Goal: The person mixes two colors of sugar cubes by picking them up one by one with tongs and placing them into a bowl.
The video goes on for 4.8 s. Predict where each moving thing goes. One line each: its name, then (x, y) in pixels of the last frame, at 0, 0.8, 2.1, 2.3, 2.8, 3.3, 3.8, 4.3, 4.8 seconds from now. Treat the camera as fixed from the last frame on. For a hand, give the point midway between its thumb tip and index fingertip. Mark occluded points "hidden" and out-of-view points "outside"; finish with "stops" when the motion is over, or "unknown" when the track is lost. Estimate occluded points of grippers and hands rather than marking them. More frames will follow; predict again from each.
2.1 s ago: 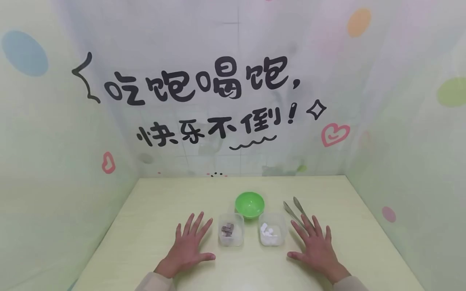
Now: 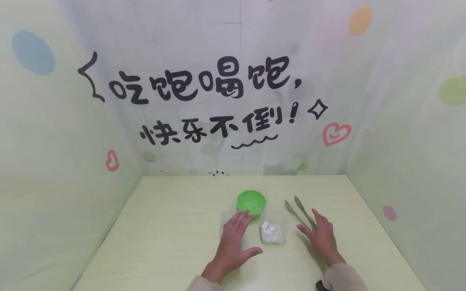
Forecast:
metal tongs: (303, 216) (303, 216) (305, 217) (305, 217) (307, 217) (307, 217) (306, 218) (305, 220) (296, 223)
left hand: (251, 232) (265, 234) (266, 227) (265, 226) stops

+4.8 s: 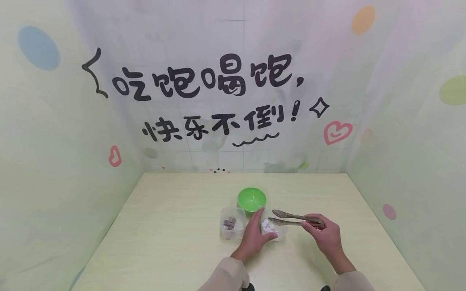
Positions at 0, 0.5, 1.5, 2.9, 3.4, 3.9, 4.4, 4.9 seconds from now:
metal tongs: (297, 220) (293, 221) (289, 220) (288, 220) (286, 219) (287, 219) (290, 217) (291, 213)
right hand: (296, 219) (292, 218) (288, 217) (288, 216) (284, 217) (286, 217) (291, 215) (294, 211)

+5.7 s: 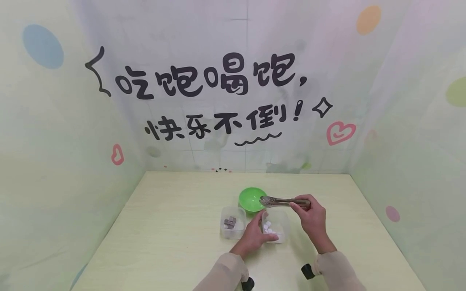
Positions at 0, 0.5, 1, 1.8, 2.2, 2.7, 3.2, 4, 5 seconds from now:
metal tongs: (285, 202) (279, 201) (283, 202) (291, 217) (288, 220) (287, 220) (287, 221) (288, 221) (294, 213)
white sugar cube: (262, 200) (256, 199) (251, 206) stops
white sugar cube: hidden hidden hidden hidden hidden hidden hidden (270, 223) (269, 211)
right hand: (286, 201) (281, 199) (285, 202) (294, 216) (290, 219) (287, 220) (287, 219) (288, 219) (297, 212)

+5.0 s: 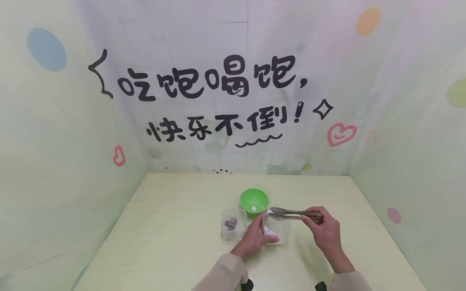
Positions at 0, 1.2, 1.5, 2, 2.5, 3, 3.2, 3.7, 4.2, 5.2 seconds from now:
metal tongs: (295, 214) (283, 203) (285, 204) (289, 211) (292, 216) (290, 221) stops
white sugar cube: (270, 213) (260, 201) (253, 202) stops
right hand: (297, 214) (285, 203) (286, 204) (292, 210) (295, 214) (291, 218) (290, 218) stops

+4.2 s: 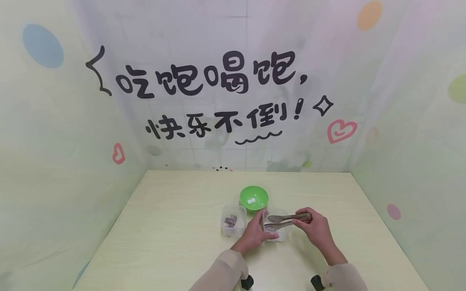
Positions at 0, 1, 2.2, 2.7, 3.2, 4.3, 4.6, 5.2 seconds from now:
metal tongs: (288, 220) (287, 219) (293, 214) (290, 217) (287, 220) (287, 219) (290, 217) (292, 211)
white sugar cube: hidden hidden hidden hidden hidden (268, 223) (269, 219) (267, 210)

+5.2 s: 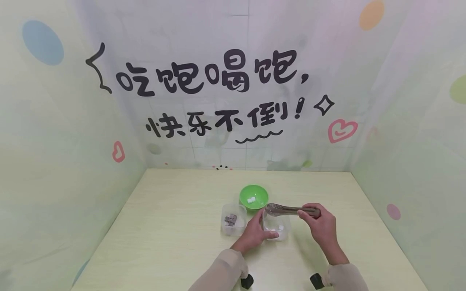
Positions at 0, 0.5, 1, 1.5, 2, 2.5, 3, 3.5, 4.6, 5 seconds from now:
metal tongs: (292, 210) (287, 202) (284, 199) (280, 198) (287, 204) (290, 209) (292, 216) (290, 219) stops
white sugar cube: (267, 209) (264, 201) (261, 196) (253, 197) (256, 203) stops
right hand: (294, 210) (290, 202) (285, 198) (281, 198) (289, 204) (293, 208) (295, 213) (292, 215) (290, 216) (287, 215)

